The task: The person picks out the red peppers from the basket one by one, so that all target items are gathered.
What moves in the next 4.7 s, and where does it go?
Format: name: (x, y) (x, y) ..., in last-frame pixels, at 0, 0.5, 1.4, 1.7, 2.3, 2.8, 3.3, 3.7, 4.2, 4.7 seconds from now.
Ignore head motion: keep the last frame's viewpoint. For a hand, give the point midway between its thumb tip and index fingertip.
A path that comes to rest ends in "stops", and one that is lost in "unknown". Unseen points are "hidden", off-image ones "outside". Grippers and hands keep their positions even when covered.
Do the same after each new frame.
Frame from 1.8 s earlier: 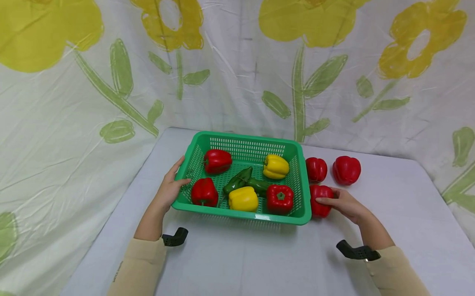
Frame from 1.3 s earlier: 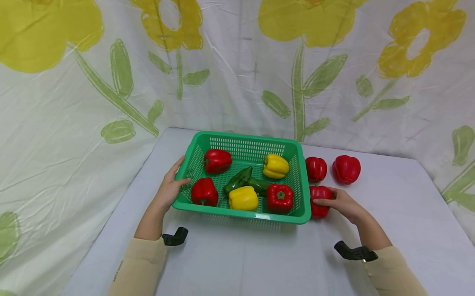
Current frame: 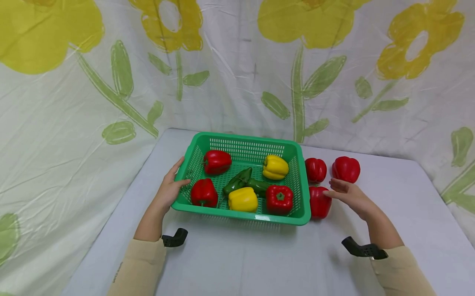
right hand: (325, 186) (327, 174) (309, 156) (301, 152) (279, 146) (262, 144) (243, 143) (232, 144) (221, 151) (213, 156)

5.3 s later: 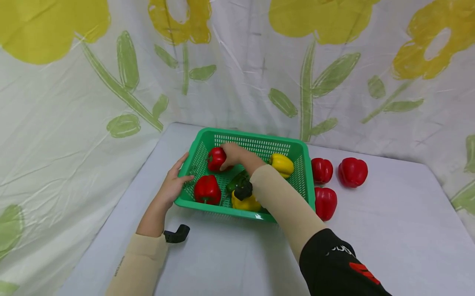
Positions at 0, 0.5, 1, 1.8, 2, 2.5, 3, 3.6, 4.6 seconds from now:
red bell pepper: (220, 160) (220, 159) (221, 159) (230, 157) (231, 161) (233, 163) (249, 163) (257, 165) (290, 176)
right hand: (216, 159) (215, 162) (217, 159) (225, 158) (226, 162) (229, 162) (248, 159) (256, 163) (293, 177)

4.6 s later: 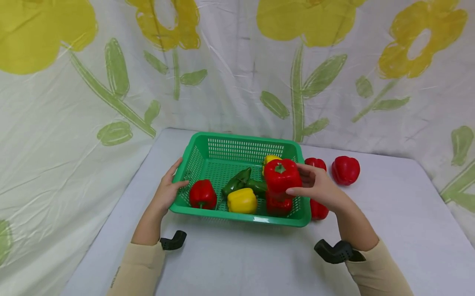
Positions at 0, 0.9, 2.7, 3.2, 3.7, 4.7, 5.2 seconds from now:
red bell pepper: (283, 178) (324, 193) (351, 203) hidden hidden (353, 208) (353, 208)
right hand: (286, 178) (326, 194) (354, 201) unknown

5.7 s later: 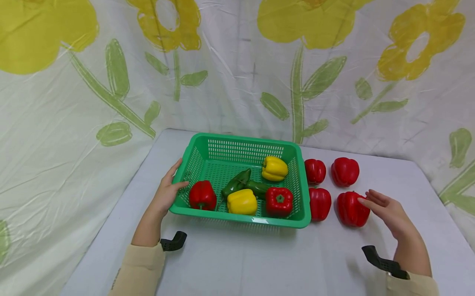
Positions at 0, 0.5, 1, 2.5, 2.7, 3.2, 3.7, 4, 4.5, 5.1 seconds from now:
right hand: (363, 194) (359, 181) (355, 191) (302, 174) (296, 176) (284, 188) (277, 196) (277, 199) (278, 206) (269, 201)

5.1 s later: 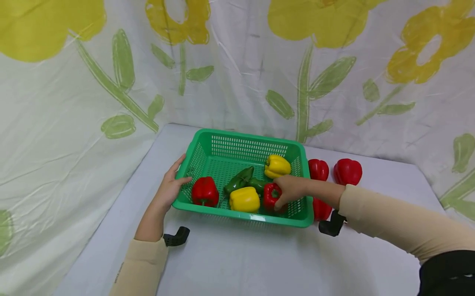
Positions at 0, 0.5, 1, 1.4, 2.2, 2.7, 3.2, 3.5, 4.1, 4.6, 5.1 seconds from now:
red bell pepper: (276, 197) (277, 196) (275, 189) (277, 185) (290, 183) (302, 191) (317, 205) (325, 218) (331, 235) (328, 250) (326, 259)
right hand: (271, 200) (273, 203) (270, 192) (272, 186) (288, 182) (303, 189) (317, 204) (324, 215) (330, 232) (325, 245) (321, 254)

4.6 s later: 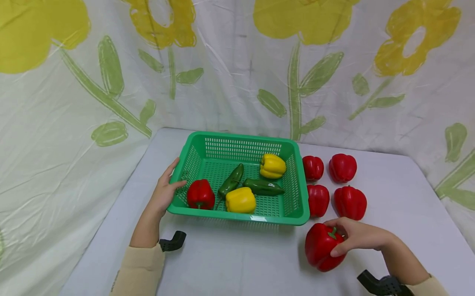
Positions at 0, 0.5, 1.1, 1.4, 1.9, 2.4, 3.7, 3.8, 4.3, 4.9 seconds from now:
right hand: (323, 242) (319, 251) (319, 242) (319, 238) (324, 226) (323, 207) (266, 172) (262, 172) (241, 175) (215, 186)

